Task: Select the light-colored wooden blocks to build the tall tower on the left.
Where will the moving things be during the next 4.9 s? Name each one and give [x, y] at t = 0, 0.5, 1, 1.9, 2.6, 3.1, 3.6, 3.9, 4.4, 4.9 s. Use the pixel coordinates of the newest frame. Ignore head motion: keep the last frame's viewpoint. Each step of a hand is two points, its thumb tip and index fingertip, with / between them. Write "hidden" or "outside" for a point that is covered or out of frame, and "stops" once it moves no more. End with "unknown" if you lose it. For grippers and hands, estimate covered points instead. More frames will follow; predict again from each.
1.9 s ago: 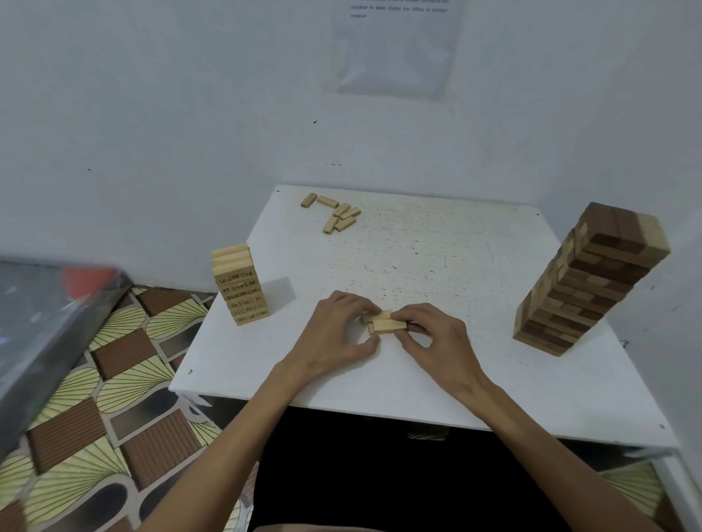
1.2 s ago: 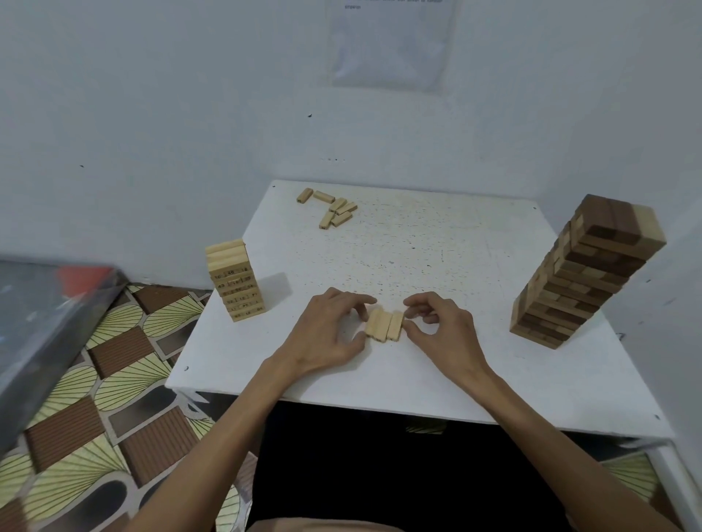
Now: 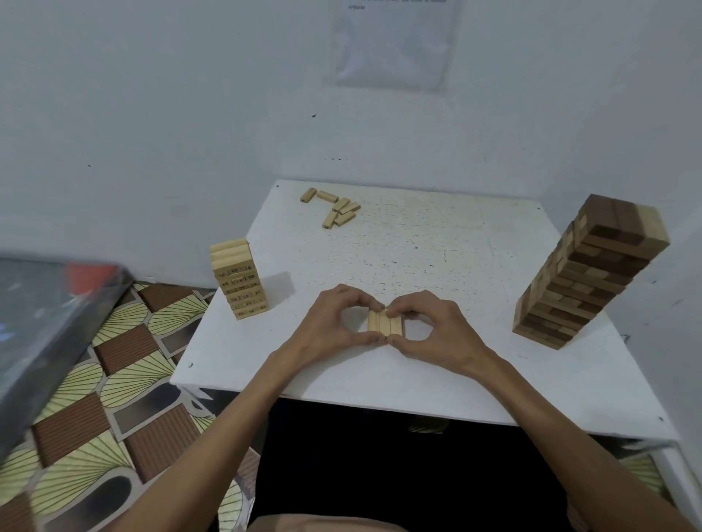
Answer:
set of three light wooden blocks: [385, 322] [368, 279] [294, 241] [226, 245] stops
left hand: [383, 338]/[380, 311] [367, 293]/[364, 278] [295, 254]/[291, 227] [227, 260]/[193, 208] [230, 263]/[202, 215] [210, 242]/[195, 212] [230, 207]/[232, 191] [296, 195]/[297, 181] [339, 230]/[339, 218] [331, 222]/[329, 215]
right hand: [393, 341]/[390, 313] [377, 294]/[376, 271] [307, 257]/[303, 232] [237, 259]/[230, 218] [239, 259]/[231, 220] [239, 249]/[232, 217] [288, 227]/[276, 216] [330, 224]/[320, 212] [363, 221]/[356, 209] [351, 222]/[348, 209]

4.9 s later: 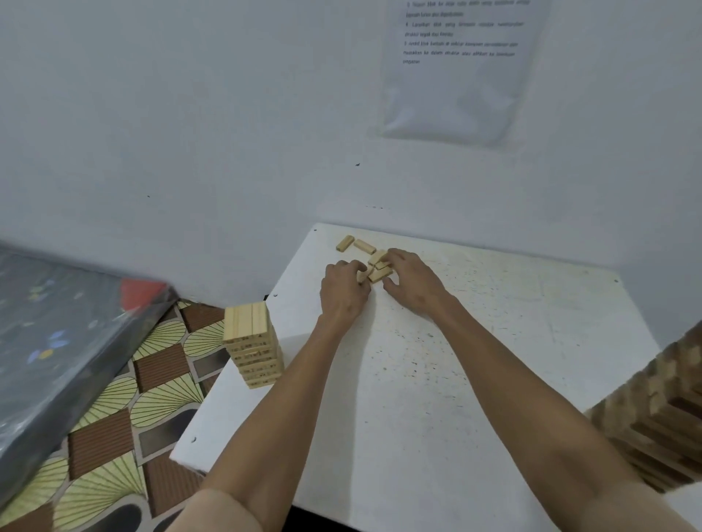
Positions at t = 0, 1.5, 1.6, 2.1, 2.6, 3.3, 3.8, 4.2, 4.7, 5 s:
set of three light wooden blocks: [375, 271] [402, 410] [400, 409] [398, 409] [399, 407] [397, 409] [400, 405] [407, 409] stops
left hand: [364, 279]/[364, 270] [377, 409]/[388, 374] [382, 421]/[387, 373] [384, 423]/[384, 403] [390, 422]/[384, 400] [384, 390]/[387, 385] [373, 379]/[377, 375] [388, 399]/[382, 377] [400, 435]/[398, 397] [391, 422]/[383, 410]
right hand: [387, 281]/[385, 265] [401, 429]/[410, 376] [401, 429]/[408, 376] [404, 427]/[400, 386] [404, 426]/[400, 385] [413, 416]/[406, 404] [418, 405]/[419, 403] [438, 417]/[436, 405] [437, 416]/[443, 414] [453, 424]/[449, 408]

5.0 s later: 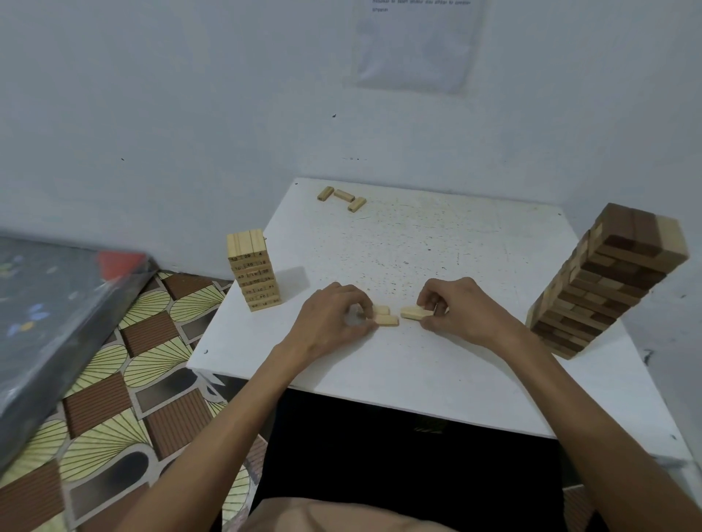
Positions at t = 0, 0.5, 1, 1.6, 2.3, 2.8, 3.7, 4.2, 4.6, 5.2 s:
set of three light wooden blocks: [392, 316] [386, 313] [384, 313] [385, 313] [384, 314] [383, 315] [383, 315] [385, 315] [385, 318] [350, 272]
left hand: [376, 324]/[369, 316] [372, 316]/[370, 312] [383, 330]/[371, 283] [374, 327]/[376, 307] [378, 325]/[375, 303] [377, 327]/[372, 304] [376, 330]/[366, 312] [376, 332]/[375, 319] [379, 337]/[374, 321] [341, 292]/[333, 271]
right hand: [427, 323]/[423, 311] [407, 330]/[404, 316] [403, 327]/[397, 294] [397, 325]/[387, 298] [395, 327]/[388, 301] [394, 327]/[388, 302] [394, 328]/[390, 302] [393, 329]/[390, 304] [398, 335]/[393, 317] [367, 289]/[361, 266]

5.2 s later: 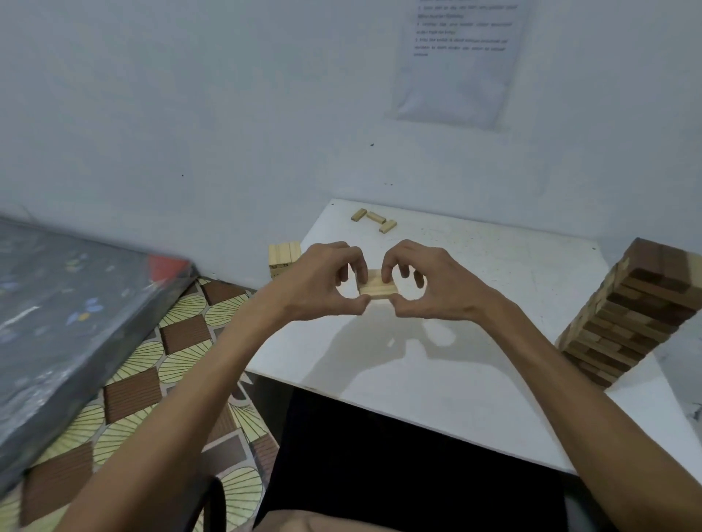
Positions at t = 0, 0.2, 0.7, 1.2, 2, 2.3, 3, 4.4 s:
set of three light wooden blocks: [377, 285] [350, 264] [291, 250] [283, 247] stops
left hand: [368, 303]/[362, 283] [340, 282]/[333, 264] [284, 264]/[279, 248] [275, 261]/[273, 246] [273, 262]/[272, 249] [275, 263]/[271, 244] [291, 230]/[288, 211] [365, 218]/[362, 210]
right hand: [392, 303]/[388, 281] [367, 282]/[362, 260] [304, 263]/[302, 245] [298, 260]/[293, 243] [295, 262]/[292, 246] [296, 262]/[294, 242] [318, 238]/[309, 224] [393, 226]/[391, 219]

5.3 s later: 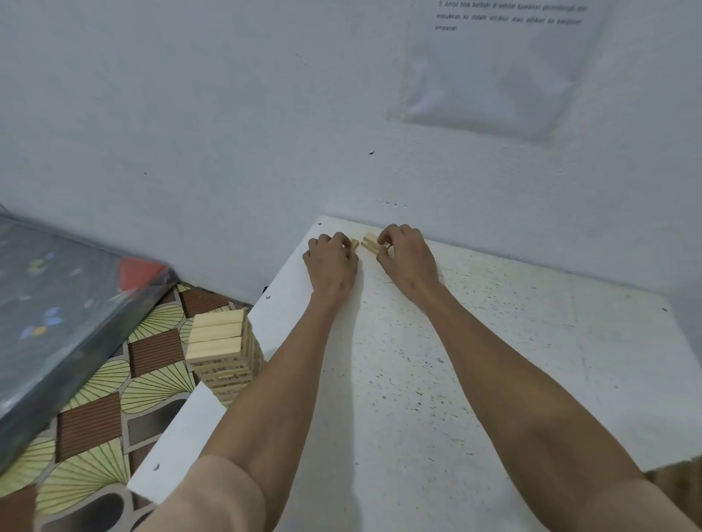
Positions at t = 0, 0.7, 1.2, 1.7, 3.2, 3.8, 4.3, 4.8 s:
set of three light wooden blocks: [370, 243] [377, 264] [395, 389] [383, 475] [383, 504] [383, 512] outside outside
left hand: [345, 248]/[346, 245] [366, 253]/[360, 261] [386, 343]/[383, 344] [373, 412]/[380, 407] [379, 475]/[388, 409] [383, 478]/[388, 448] [380, 482]/[382, 453] [321, 460]/[317, 430]
right hand: [384, 250]/[383, 242] [391, 277]/[394, 267] [409, 387]/[411, 380] [403, 464]/[395, 440] [391, 484]/[403, 417] [394, 481]/[399, 450] [395, 483]/[401, 453] [339, 462]/[344, 426]

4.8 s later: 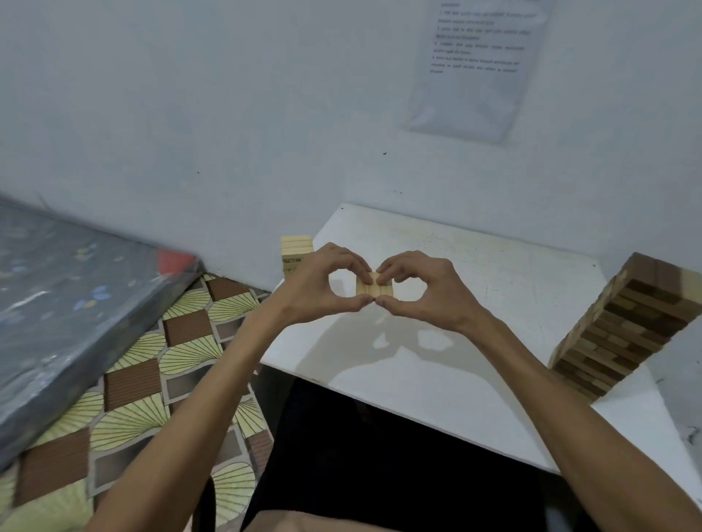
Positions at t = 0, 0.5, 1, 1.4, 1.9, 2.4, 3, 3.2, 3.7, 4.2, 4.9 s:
set of three light wooden blocks: [374, 285] [319, 255] [296, 242] [296, 240] [296, 238] [295, 238] [297, 240] stops
left hand: [370, 298]/[368, 282] [314, 267]/[315, 243] [288, 254]/[283, 218] [292, 251]/[275, 203] [291, 249]/[279, 206] [290, 250]/[280, 207] [292, 251]/[282, 210] [293, 252]/[281, 212] [292, 251]/[282, 215] [294, 248]/[284, 218] [293, 309]/[276, 267]
right hand: [380, 301]/[383, 281] [325, 268]/[329, 245] [301, 252]/[301, 225] [300, 248]/[301, 221] [301, 247]/[300, 220] [300, 246]/[299, 219] [301, 249]/[301, 221] [302, 250]/[301, 223] [302, 250]/[300, 223] [300, 248]/[299, 221] [316, 308]/[321, 266]

